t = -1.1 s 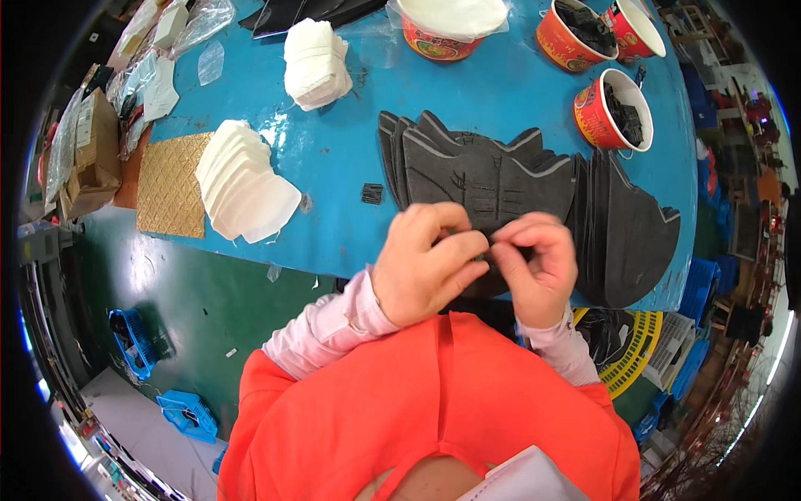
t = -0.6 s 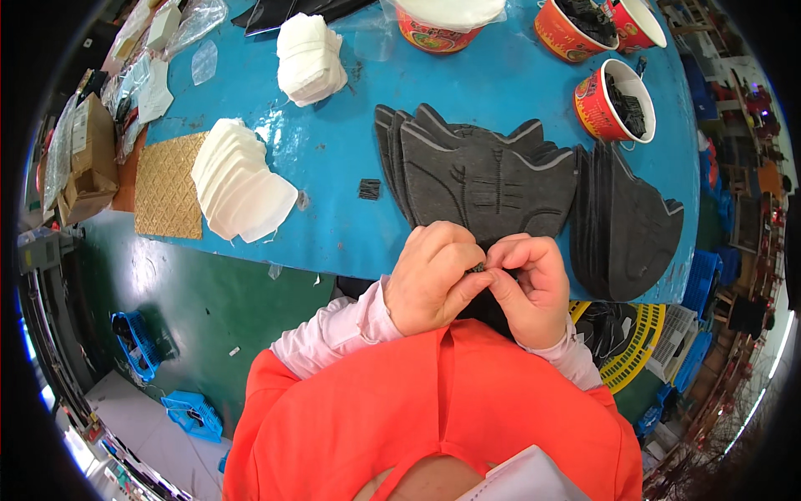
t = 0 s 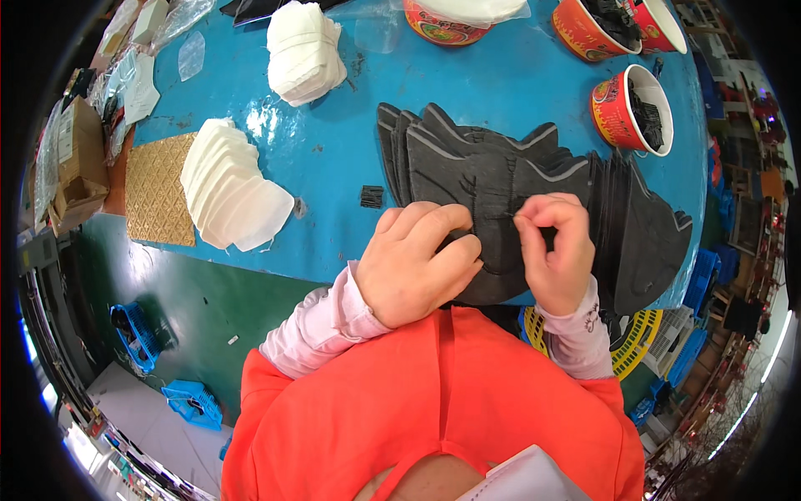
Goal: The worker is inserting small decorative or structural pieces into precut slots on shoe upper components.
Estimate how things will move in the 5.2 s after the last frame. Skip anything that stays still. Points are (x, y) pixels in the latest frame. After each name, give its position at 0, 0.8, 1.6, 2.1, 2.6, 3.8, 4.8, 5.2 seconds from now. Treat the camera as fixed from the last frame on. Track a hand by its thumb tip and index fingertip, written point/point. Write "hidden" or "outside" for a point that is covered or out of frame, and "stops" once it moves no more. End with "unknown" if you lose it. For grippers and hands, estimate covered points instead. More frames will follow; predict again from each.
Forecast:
right hand: (520, 217)/(536, 218) (514, 220)/(513, 212) (544, 236)/(538, 208) (539, 241)/(528, 216) (510, 220)/(517, 209) (505, 217)/(507, 214) (498, 247)/(495, 227) (541, 261)/(567, 246)

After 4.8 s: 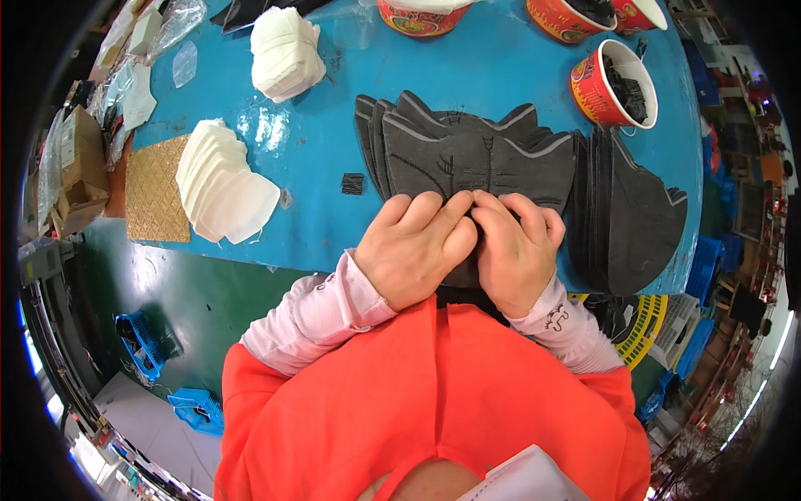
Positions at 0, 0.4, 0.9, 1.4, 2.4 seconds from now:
dark gray shoe upper: (478, 199) (478, 199) (484, 198) (654, 231) (649, 237)
bunch of small black strips: hidden hidden hidden (422, 268) (467, 265)
thin black strip: (490, 195) (494, 195) (497, 195) (668, 230) hidden
left hand: (444, 239)/(458, 225) (456, 238)/(462, 230) (449, 234)/(460, 226) (428, 277)/(445, 253) (465, 280)/(477, 258)
right hand: (485, 231)/(480, 209) (532, 245)/(557, 228) (529, 225)/(550, 218) (684, 269)/(688, 263) (482, 278)/(497, 257)

